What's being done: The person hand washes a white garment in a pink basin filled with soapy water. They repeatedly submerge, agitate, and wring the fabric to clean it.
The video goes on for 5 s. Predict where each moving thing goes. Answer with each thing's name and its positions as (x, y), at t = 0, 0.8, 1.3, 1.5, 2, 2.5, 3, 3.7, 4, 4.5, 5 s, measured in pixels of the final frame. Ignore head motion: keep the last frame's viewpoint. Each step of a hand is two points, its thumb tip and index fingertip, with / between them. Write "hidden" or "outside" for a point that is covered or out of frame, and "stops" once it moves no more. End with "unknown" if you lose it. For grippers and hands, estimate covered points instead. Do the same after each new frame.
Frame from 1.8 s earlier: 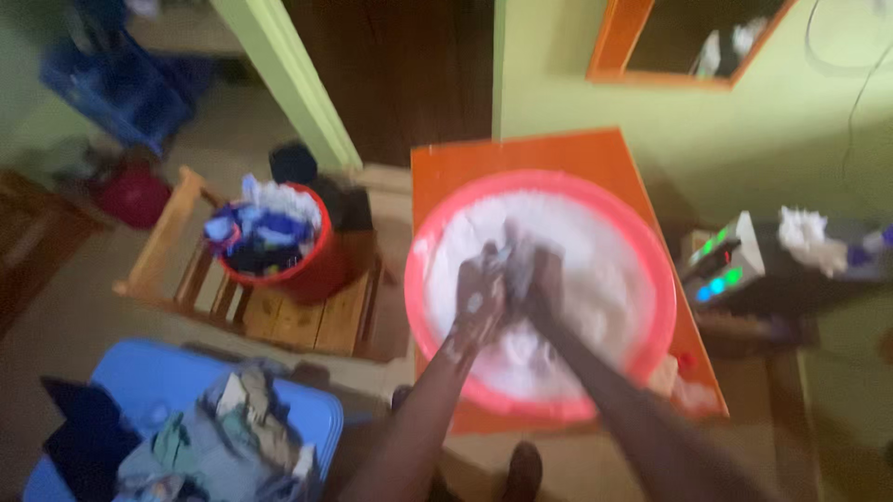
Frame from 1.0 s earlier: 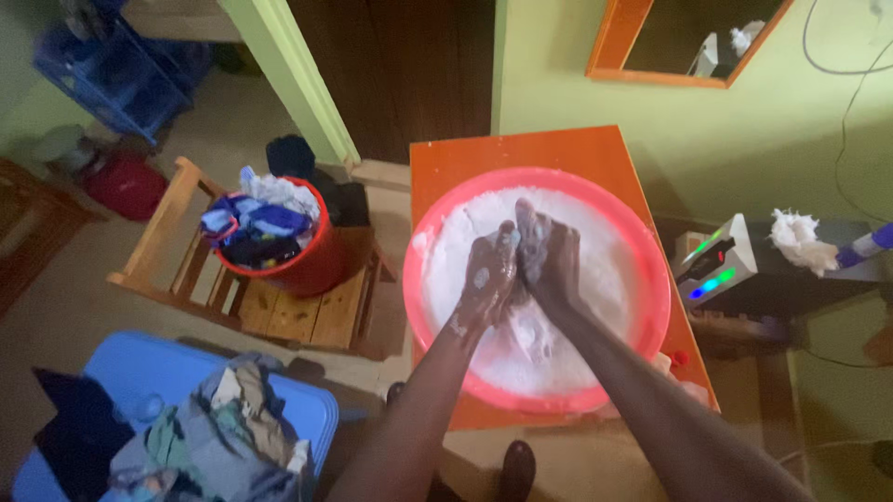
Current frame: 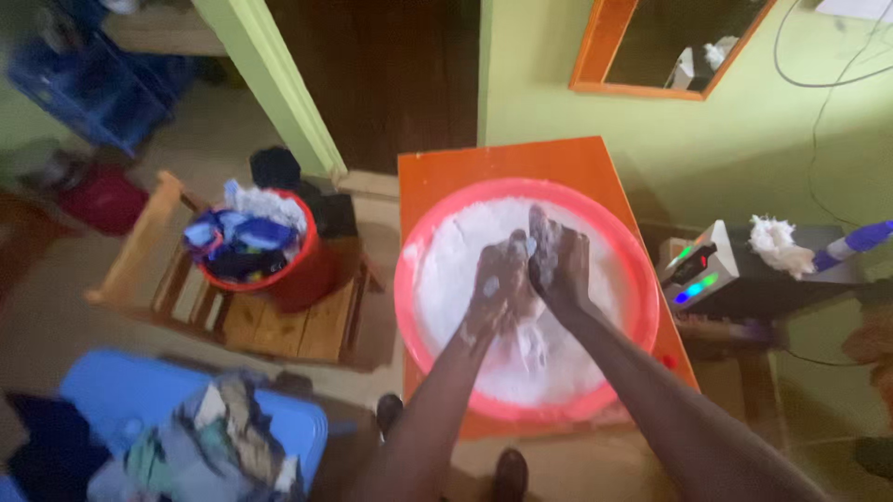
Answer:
wet white garment: (527, 323) (533, 317) (538, 324) (533, 316) (526, 309) (522, 317) (526, 308) (539, 305) (550, 305) (564, 297) (558, 290)
left hand: (522, 234)/(529, 258) (529, 239)/(535, 248) (546, 250)/(545, 248) (522, 220)/(536, 237) (527, 220)/(541, 233) (521, 224)/(536, 250) (499, 239)/(509, 268) (506, 249)/(510, 265) (517, 269)/(525, 272) (526, 261)/(531, 259) (532, 238)/(525, 229)
right hand: (549, 243)/(550, 224) (558, 231)/(554, 231) (552, 234)/(563, 228) (536, 258)/(548, 250) (530, 268)/(540, 258) (529, 269)/(535, 259) (558, 233)/(549, 269) (574, 251)/(572, 262) (595, 257)/(583, 238) (615, 243)/(596, 226) (602, 249)/(575, 237)

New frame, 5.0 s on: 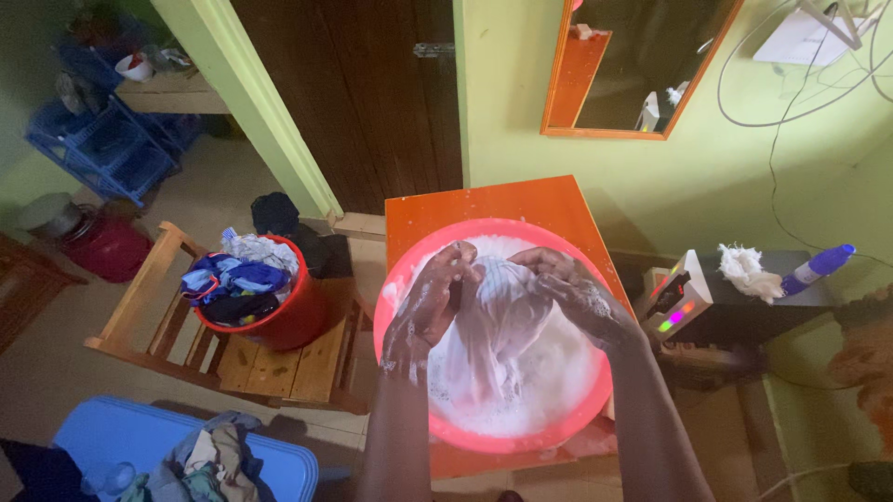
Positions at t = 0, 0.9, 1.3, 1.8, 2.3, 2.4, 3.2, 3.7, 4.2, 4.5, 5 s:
wet white garment: (497, 318) (500, 306) (499, 315) (500, 317) (500, 318) (499, 319) (482, 320) (479, 318) (478, 316) (473, 309) (481, 308)
left hand: (472, 272)/(465, 265) (458, 271)/(453, 256) (486, 277)/(490, 264) (485, 279)/(501, 279) (482, 274)/(497, 271) (482, 273)/(496, 268) (468, 268)/(474, 254) (464, 271)/(469, 249) (446, 261)/(439, 243) (445, 255)/(442, 239) (449, 253)/(430, 240)
right hand: (529, 278)/(510, 270) (538, 264)/(527, 266) (541, 258)/(525, 244) (538, 262)/(521, 263) (531, 265)/(522, 268) (532, 265)/(521, 268) (512, 291)/(503, 263) (515, 298)/(509, 282) (517, 278)/(513, 284) (501, 275)/(507, 258) (533, 277)/(517, 271)

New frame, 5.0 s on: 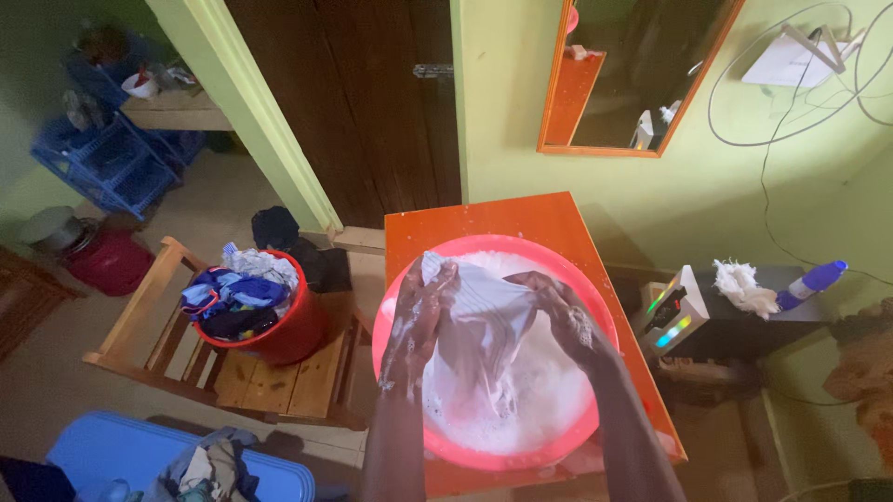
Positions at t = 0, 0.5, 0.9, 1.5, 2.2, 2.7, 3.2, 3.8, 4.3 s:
wet white garment: (481, 323) (485, 329) (484, 330) (491, 320) (480, 331) (483, 344) (504, 339) (507, 354) (533, 347)
left hand: (450, 268)/(431, 256) (451, 268)/(434, 251) (458, 285)/(463, 261) (461, 275)/(459, 267) (450, 258)/(457, 260) (472, 295)/(477, 288) (495, 273)/(499, 279) (510, 272)/(514, 292) (544, 280)/(548, 309)
right hand: (533, 293)/(517, 286) (523, 293)/(521, 295) (529, 287)/(516, 282) (527, 282)/(519, 279) (530, 281)/(505, 278) (563, 285)/(529, 282) (515, 307)/(510, 295) (514, 306)/(531, 300) (569, 276)/(553, 279)

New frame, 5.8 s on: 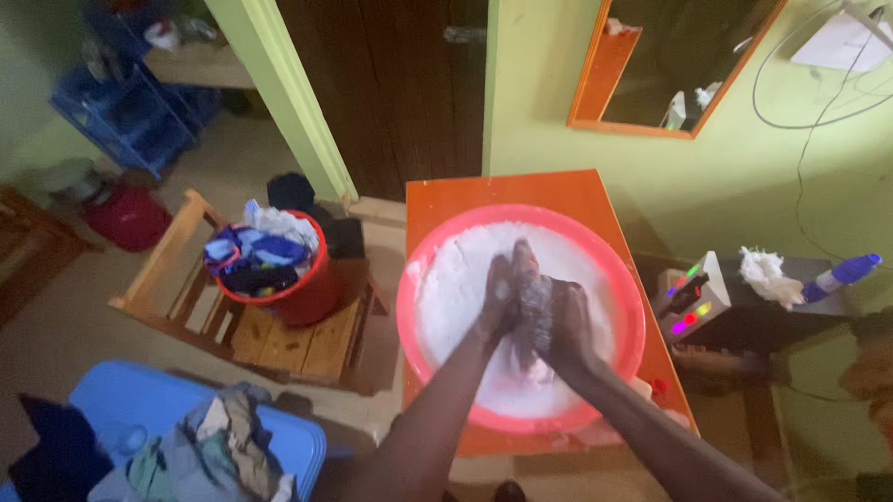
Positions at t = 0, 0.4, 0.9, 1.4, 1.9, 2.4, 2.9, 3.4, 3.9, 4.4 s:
wet white garment: (529, 328) (545, 333) (530, 325) (542, 309) (540, 302) (530, 299) (532, 283) (536, 292) (545, 291) (546, 288)
left hand: (534, 253)/(534, 252) (537, 255)/(537, 265) (537, 235)/(536, 249) (545, 224)/(543, 243) (519, 241)/(528, 252) (512, 261)/(511, 229) (509, 251)/(549, 210) (538, 246)/(541, 222) (552, 278)/(550, 273) (543, 247)/(552, 248)
right hand: (557, 288)/(571, 272) (557, 289)/(573, 272) (545, 257)/(560, 261) (571, 215)/(576, 252) (570, 257)/(578, 284) (569, 289)/(558, 253) (568, 251)/(555, 217) (581, 251)/(566, 253) (598, 225)/(573, 223) (606, 225)/(584, 224)

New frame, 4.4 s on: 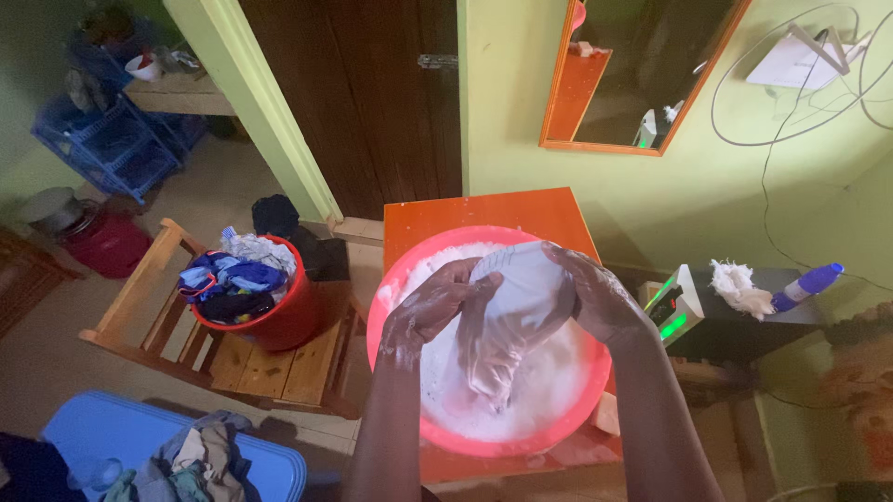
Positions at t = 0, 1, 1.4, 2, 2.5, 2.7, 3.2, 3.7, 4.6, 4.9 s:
wet white garment: (507, 318) (503, 321) (497, 327) (498, 328) (498, 330) (508, 350) (507, 336) (514, 330) (514, 349) (512, 340)
left hand: (498, 279)/(511, 278) (487, 254)/(492, 254) (489, 268)/(483, 263) (487, 291)/(484, 293) (475, 245)/(490, 272) (489, 253)/(507, 262) (516, 236)/(527, 257) (504, 262)/(496, 271) (482, 321)/(492, 310) (490, 292)/(493, 285)
right hand: (564, 253)/(545, 251) (525, 286)/(534, 234) (531, 288)/(530, 267) (530, 281)/(523, 276) (535, 268)/(524, 259) (535, 256)/(524, 253) (527, 287)/(537, 266) (549, 270)/(545, 252) (552, 322)/(546, 312) (546, 296)/(540, 281)

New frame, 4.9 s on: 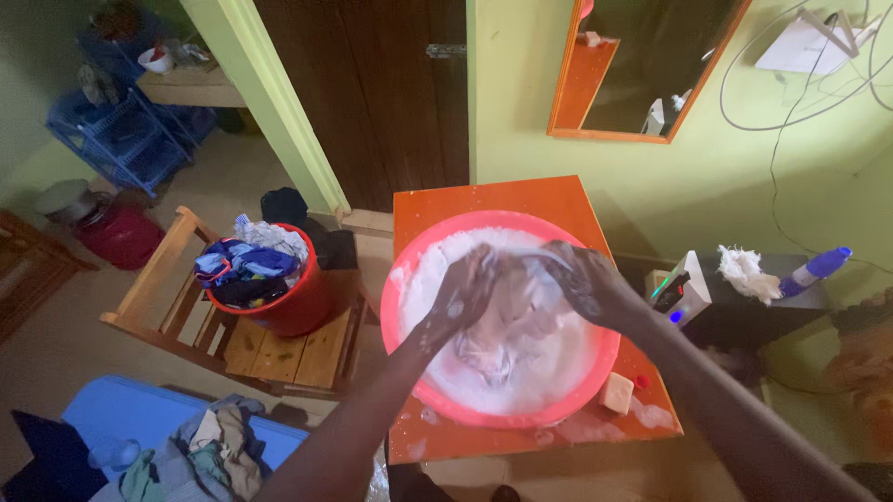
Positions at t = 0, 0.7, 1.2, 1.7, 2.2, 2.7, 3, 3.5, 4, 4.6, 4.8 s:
wet white garment: (513, 310) (541, 310) (523, 343) (486, 329) (476, 330) (462, 318) (467, 322) (451, 309) (453, 321) (468, 326) (459, 329)
left hand: (493, 263)/(495, 257) (532, 267)/(537, 258) (494, 275)/(509, 270) (464, 268)/(478, 278) (467, 264)/(475, 289) (464, 229)/(471, 262) (465, 217)/(473, 255) (458, 219)/(467, 253) (447, 224)/(457, 258) (473, 249)/(480, 277) (455, 246)/(470, 278)
right hand: (547, 266)/(541, 251) (550, 258)/(548, 257) (524, 288)/(531, 278) (493, 274)/(509, 264) (490, 280)/(507, 273) (485, 268)/(504, 263) (492, 261)/(511, 259) (455, 263)/(461, 252) (479, 276)/(488, 259) (491, 272)/(498, 283) (483, 280)/(496, 271)

